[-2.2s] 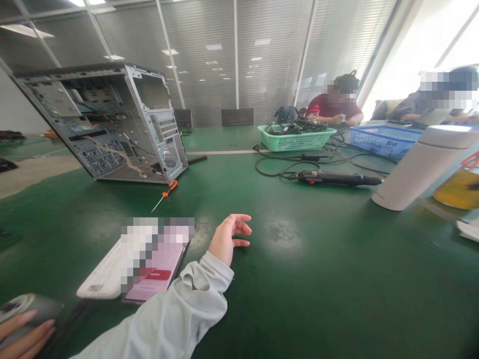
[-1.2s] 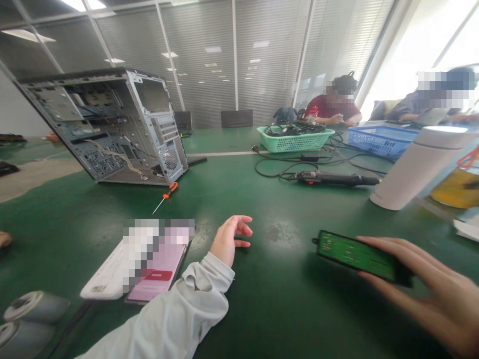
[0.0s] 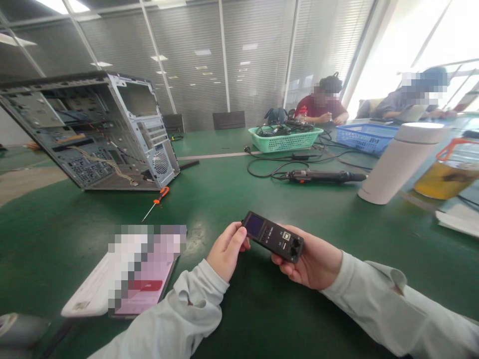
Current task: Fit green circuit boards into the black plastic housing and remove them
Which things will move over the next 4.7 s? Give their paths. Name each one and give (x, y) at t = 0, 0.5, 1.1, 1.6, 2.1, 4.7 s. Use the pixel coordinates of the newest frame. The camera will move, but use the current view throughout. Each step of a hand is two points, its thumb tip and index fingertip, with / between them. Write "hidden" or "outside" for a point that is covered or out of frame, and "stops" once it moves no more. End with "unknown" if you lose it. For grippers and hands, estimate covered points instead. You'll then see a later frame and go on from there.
black plastic housing: (273, 237) (263, 241) (274, 246) (269, 255) (268, 280) hidden
green circuit board: (260, 235) (261, 238) (270, 234) (261, 240) (258, 256) (259, 231)
left hand: (242, 224)/(249, 232) (255, 242)/(255, 228) (259, 240)/(249, 239) (255, 232)/(247, 241) (260, 243)/(262, 261) (250, 236)/(253, 220)
right hand: (275, 229)/(268, 248) (272, 245)/(271, 225) (279, 232)/(276, 220) (272, 237)/(267, 228) (265, 252)/(260, 246) (332, 268)/(318, 221)

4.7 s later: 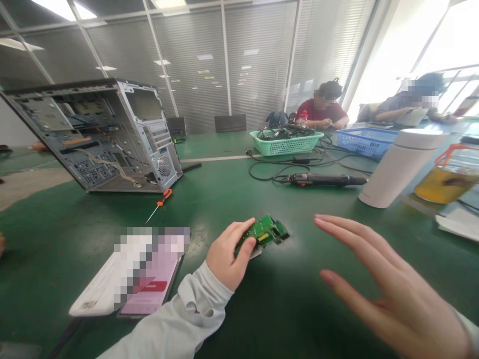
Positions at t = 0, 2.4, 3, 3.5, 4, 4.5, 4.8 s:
black plastic housing: hidden hidden hidden (298, 242) (270, 247) (270, 239) (277, 238)
green circuit board: hidden hidden hidden (293, 244) (279, 238) (267, 234) (273, 236)
left hand: (253, 238)/(256, 222) (235, 222)/(243, 225) (236, 224)/(243, 225) (234, 224)/(241, 224) (225, 218)/(241, 220) (250, 233)/(251, 219) (256, 242)/(256, 230)

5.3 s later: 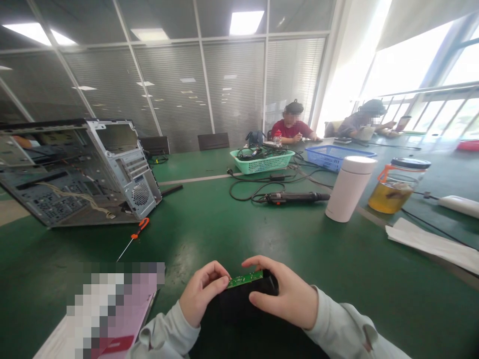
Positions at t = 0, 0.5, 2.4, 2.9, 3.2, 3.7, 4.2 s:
black plastic housing: (249, 294) (251, 324) hidden hidden hidden hidden hidden
green circuit board: (245, 279) (240, 300) (207, 256) (208, 257) (211, 259) (230, 277) (236, 302)
left hand: (229, 276)/(227, 282) (242, 290)/(252, 292) (199, 254)/(219, 251) (202, 258)/(220, 249) (201, 258)/(223, 253) (225, 270)/(232, 268) (228, 278)/(244, 288)
right hand: (254, 296)/(244, 268) (250, 311)/(239, 297) unknown

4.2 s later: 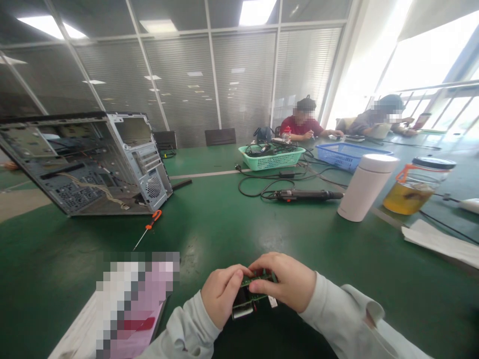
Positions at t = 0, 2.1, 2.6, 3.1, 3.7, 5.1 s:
black plastic housing: hidden hidden hidden (351, 283) (252, 269) (261, 277)
green circuit board: hidden hidden hidden (346, 281) (249, 267) (258, 263)
left hand: (245, 269)/(259, 279) (229, 250)/(239, 260) (228, 250)/(239, 261) (229, 250)/(239, 261) (230, 252)/(239, 249) (242, 261)/(240, 265)

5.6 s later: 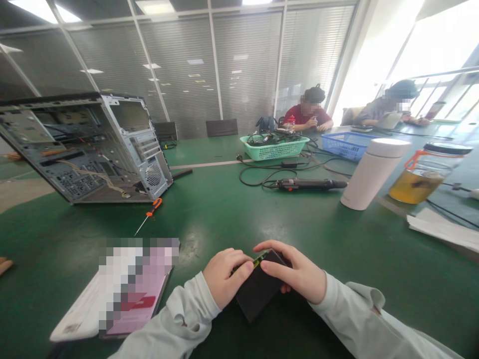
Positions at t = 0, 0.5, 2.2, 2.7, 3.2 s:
black plastic housing: (259, 289) (265, 267) hidden hidden hidden
green circuit board: (254, 263) (225, 234) (221, 233) (223, 236) (227, 240)
left hand: (249, 260)/(255, 276) (215, 226)/(231, 232) (213, 228)/(231, 228) (214, 228)/(236, 233) (217, 230)/(239, 238)
right hand: (261, 265)/(254, 253) (268, 248)/(263, 235) unknown

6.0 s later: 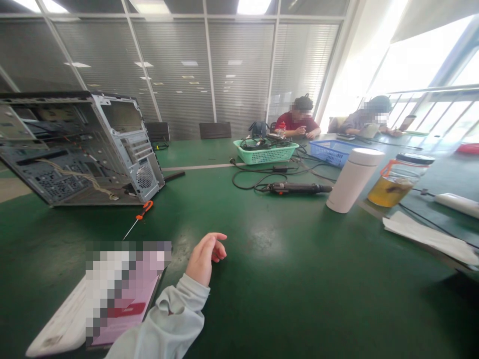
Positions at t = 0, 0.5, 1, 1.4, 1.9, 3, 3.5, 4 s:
black plastic housing: hidden hidden (344, 255) (237, 248) (242, 252) (253, 246) (257, 261) (256, 274)
green circuit board: hidden hidden (341, 249) (235, 245) (240, 244) (249, 239) (250, 250) (241, 265)
left hand: (216, 236)/(226, 239) (218, 236)/(226, 241) (218, 237)/(226, 241) (210, 236)/(222, 235) (226, 246)/(230, 234) (237, 256)/(236, 244) (241, 255)/(234, 265) (233, 258)/(241, 257)

